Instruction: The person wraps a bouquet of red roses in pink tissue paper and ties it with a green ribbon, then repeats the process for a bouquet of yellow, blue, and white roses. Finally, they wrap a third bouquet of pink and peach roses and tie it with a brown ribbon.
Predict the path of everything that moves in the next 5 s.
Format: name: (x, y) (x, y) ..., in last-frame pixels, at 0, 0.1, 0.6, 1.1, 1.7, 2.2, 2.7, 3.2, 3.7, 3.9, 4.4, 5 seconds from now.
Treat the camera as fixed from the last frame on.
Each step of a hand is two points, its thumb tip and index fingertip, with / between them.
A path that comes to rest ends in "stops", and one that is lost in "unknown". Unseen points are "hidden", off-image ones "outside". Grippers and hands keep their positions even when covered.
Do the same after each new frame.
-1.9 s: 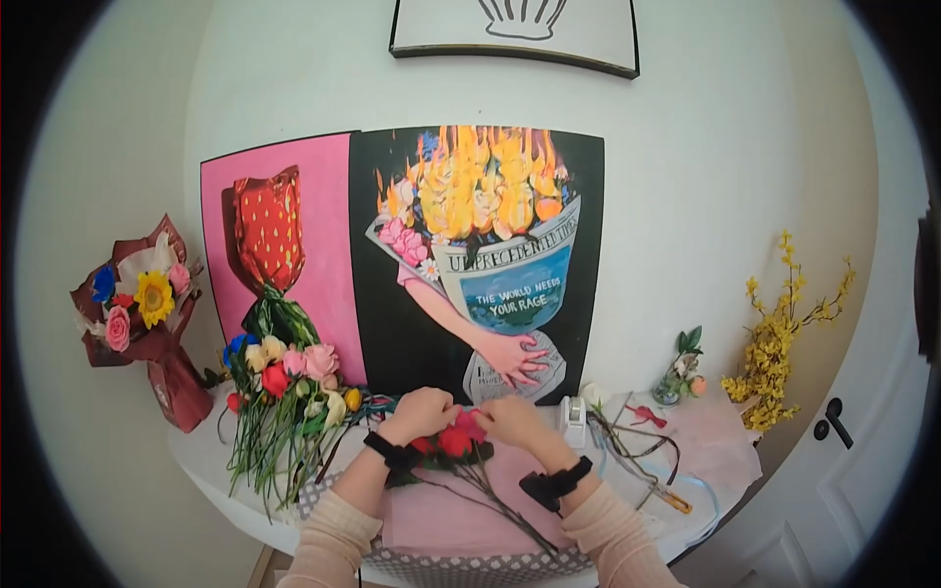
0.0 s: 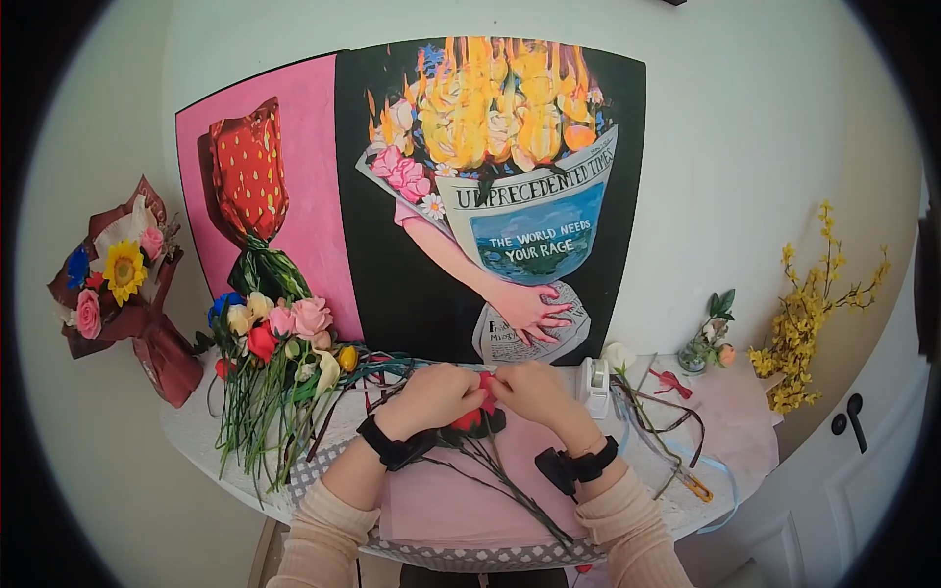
bunch of red roses with one pink flower: (476, 431) (477, 431) (474, 432) (450, 436) (451, 436) (446, 444) (443, 444) (449, 420) (463, 421) (463, 417) (451, 411) (450, 407)
pink tissue paper sheet: (473, 488) (473, 488) (473, 488) (473, 488) (473, 488) (459, 494) (455, 496) (466, 467) (494, 452) (493, 450) (483, 444) (479, 440)
left hand: (482, 396)/(467, 397) (483, 395)/(467, 397) (484, 398)/(468, 399) (432, 491)/(422, 480) (403, 538)/(407, 519) (405, 495)/(411, 490) (404, 499)/(408, 496) (455, 428)/(460, 424) (504, 407)/(513, 399) (505, 407)/(516, 391) (407, 417)/(404, 408) (396, 405)/(394, 403)
right hand: (494, 382)/(502, 386) (494, 382)/(503, 386) (494, 382)/(504, 386) (620, 395)/(628, 413) (500, 498)/(503, 457) (512, 528)/(506, 487) (504, 538)/(498, 515) (512, 521)/(517, 512) (527, 493)/(534, 501) stops

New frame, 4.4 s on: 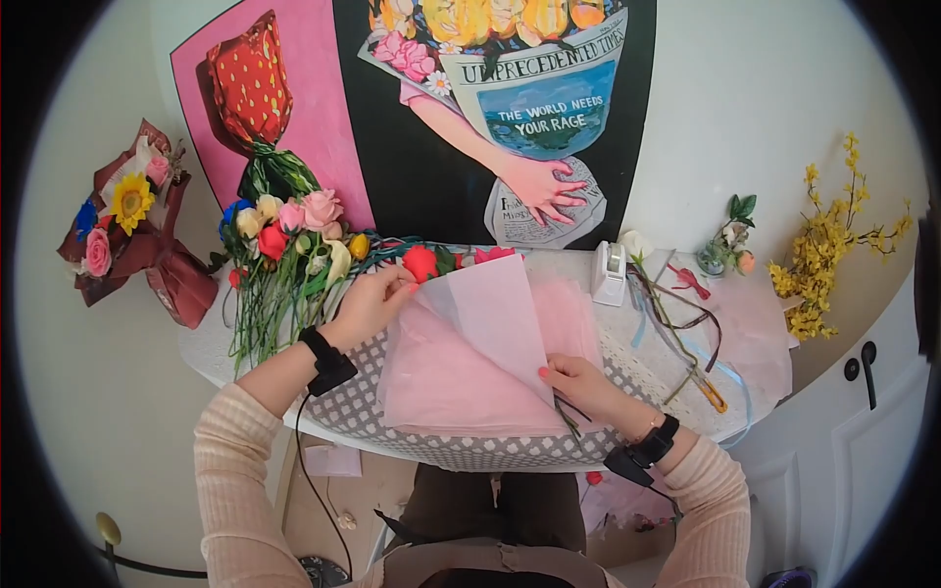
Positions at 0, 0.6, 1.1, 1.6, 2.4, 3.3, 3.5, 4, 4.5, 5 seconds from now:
bunch of red roses with one pink flower: (459, 282) (458, 278) (460, 275) (470, 280) (469, 281) (464, 270) (463, 264) (466, 264) (467, 254) (474, 262)
pink tissue paper sheet: (493, 319) (490, 316) (493, 312) (490, 317) (492, 322) (495, 320) (491, 316) (493, 315) (490, 305) (501, 293)
left hand: (414, 292)/(411, 282) (404, 283)/(402, 282) (408, 286)/(406, 285) (504, 364)/(526, 349) (497, 352)/(509, 345) (487, 330)/(503, 325) (480, 325)/(493, 321) (479, 318)/(493, 316) (492, 332)/(517, 297) (507, 329)/(516, 322)
right hand: (540, 370)/(545, 386) (539, 373)/(548, 387) (542, 376)/(547, 386) (540, 373)/(543, 383) (541, 405)/(546, 381) (566, 394)/(565, 383) (566, 390)/(565, 383) (554, 382)/(556, 376) (553, 374)/(555, 371) (553, 376)/(561, 365)

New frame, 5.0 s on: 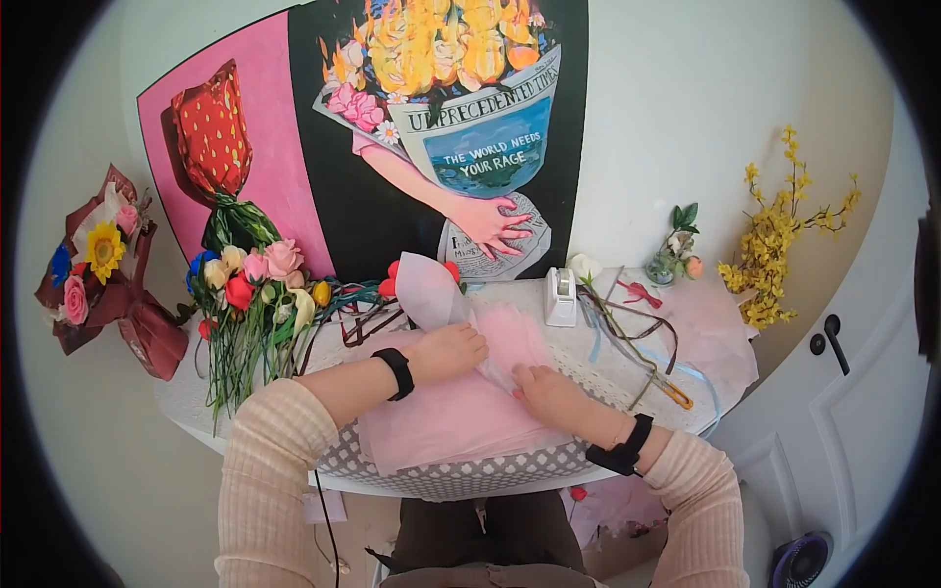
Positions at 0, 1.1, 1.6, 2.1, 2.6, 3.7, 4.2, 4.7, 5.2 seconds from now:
bunch of red roses with one pink flower: (431, 300) (424, 309) (420, 313) (417, 271) (501, 229) (405, 286) (403, 293) (473, 326) (478, 329)
pink tissue paper sheet: (459, 326) (462, 333) (458, 336) (468, 301) (529, 306) (440, 373) (435, 392) (477, 429) (468, 435)
left hand: (469, 359)/(476, 352) (477, 355)/(487, 343) (481, 360)/(482, 357) (489, 328)/(489, 330) (501, 362)/(459, 310) (446, 386)/(449, 405) (487, 427)/(475, 405) (499, 454)/(507, 418) (492, 457)/(499, 419)
right hand: (517, 397)/(523, 387) (533, 392)/(534, 387) (534, 402)/(537, 394) (549, 377)/(561, 371) (543, 393)/(529, 399) (481, 477)/(484, 498) (475, 474)/(469, 485) (550, 469)/(558, 438) (511, 446)/(518, 433)

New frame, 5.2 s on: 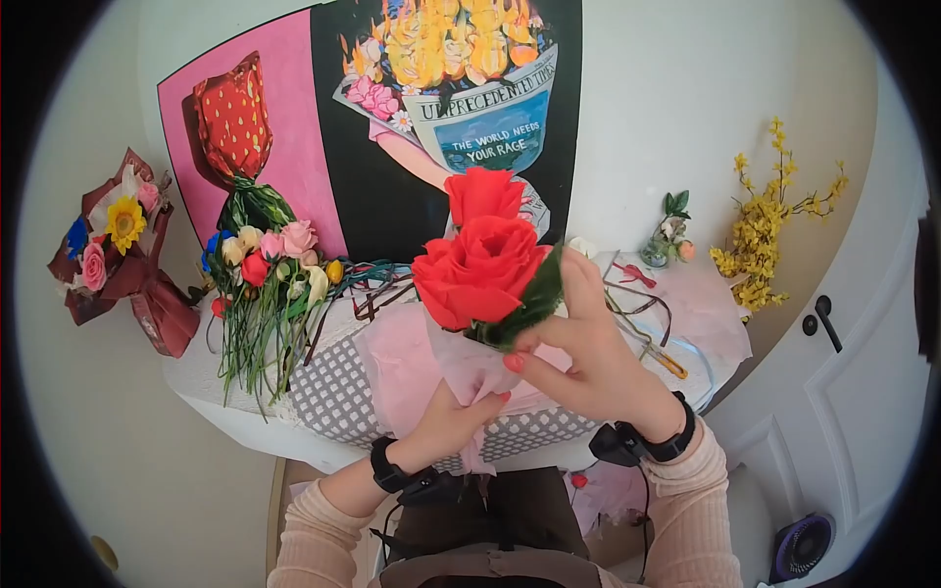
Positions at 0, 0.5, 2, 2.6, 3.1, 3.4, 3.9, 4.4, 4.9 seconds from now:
bunch of red roses with one pink flower: (485, 279) (474, 282) (430, 318) (446, 324) (458, 344) (339, 346) (165, 383) (174, 380) (156, 386)
pink tissue paper sheet: (478, 367) (464, 359) (443, 387) (451, 399) (458, 414) (379, 420) (213, 412) (238, 426) (220, 429)
green ribbon: hidden hidden hidden hidden hidden hidden hidden (364, 269) (343, 255)
left hand: (498, 399)/(504, 364) (493, 388)/(472, 334) (462, 425)/(472, 421) (471, 436)/(484, 419) (481, 446)/(489, 446) (374, 439)/(390, 452) (236, 429)/(246, 422) (250, 437)/(260, 431) (230, 444)/(239, 440)
right hand: (517, 364)/(524, 348) (491, 343)/(505, 327) (525, 346)/(523, 330) (519, 353)/(525, 345) (533, 368)/(535, 359) (632, 303)/(631, 288) (599, 282)/(599, 268) (413, 280)/(411, 274) (374, 244)/(374, 242)

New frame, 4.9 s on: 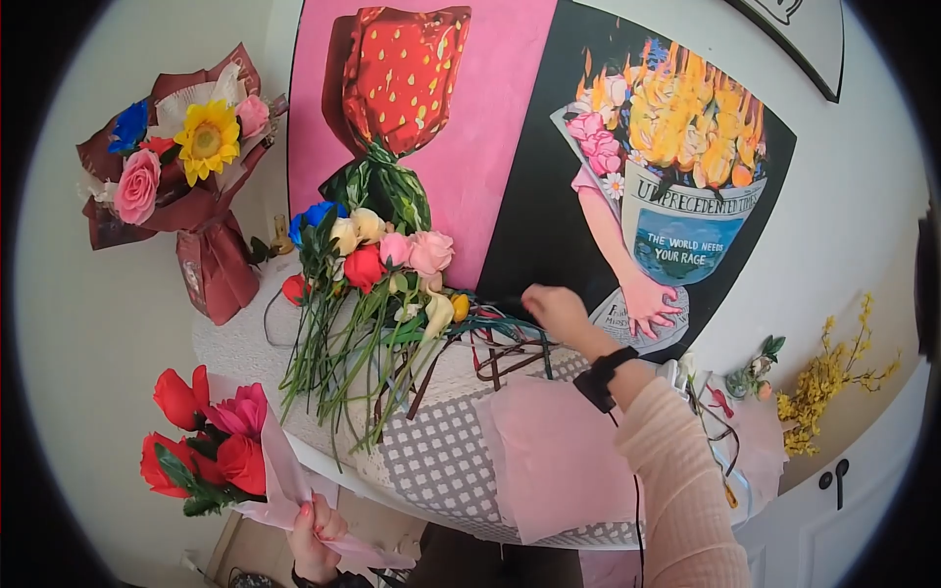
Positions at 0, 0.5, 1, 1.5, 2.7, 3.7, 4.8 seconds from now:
bunch of red roses with one pink flower: (221, 448) (583, 585) (784, 499) (803, 484) (728, 420) (753, 433) (753, 433)
pink tissue paper sheet: (287, 482) (534, 564) (753, 536) (766, 520) (706, 456) (723, 470) (723, 470)
green ribbon: (493, 304) (615, 365) (677, 553) (695, 510) (692, 470) (659, 462) (688, 425)
left hand: (302, 506)/(316, 503) (439, 524)/(461, 521) (646, 509)/(658, 501) (658, 515)/(673, 528) (641, 445)/(627, 450) (594, 410)/(582, 409) (672, 418)/(667, 411)
right hand: (531, 304)/(529, 301) (705, 387)/(705, 376) (754, 537)/(754, 536) (787, 467)/(789, 463) (749, 420)/(743, 420) (743, 399)/(736, 399) (701, 386)/(693, 379)

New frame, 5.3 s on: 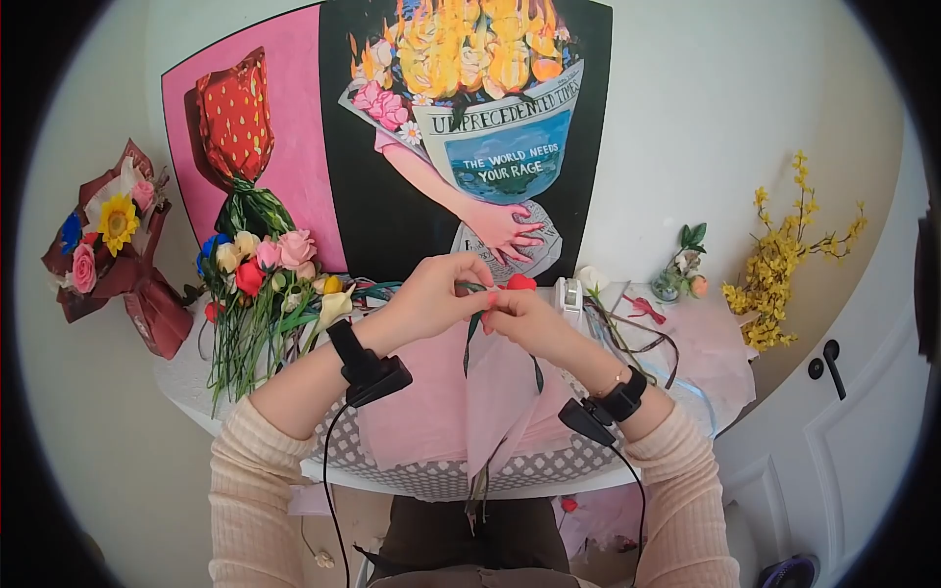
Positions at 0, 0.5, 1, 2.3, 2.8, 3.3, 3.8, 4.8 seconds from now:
green ribbon: (481, 319) (478, 318) (492, 329) (501, 380) (499, 379) stops
left hand: (489, 298)/(484, 288) (481, 293)/(479, 285) (460, 297)/(484, 332) (383, 366)/(378, 363) (444, 383)/(446, 352) (463, 391)/(450, 387) (461, 378)/(449, 378) (491, 391)/(480, 388)
right hand: (487, 321)/(479, 321) (480, 323)/(473, 326) (494, 327)/(497, 336) (605, 384)/(597, 380) (584, 373)/(579, 354) (551, 394)/(553, 389) (548, 407)/(547, 412) (503, 393)/(501, 385)

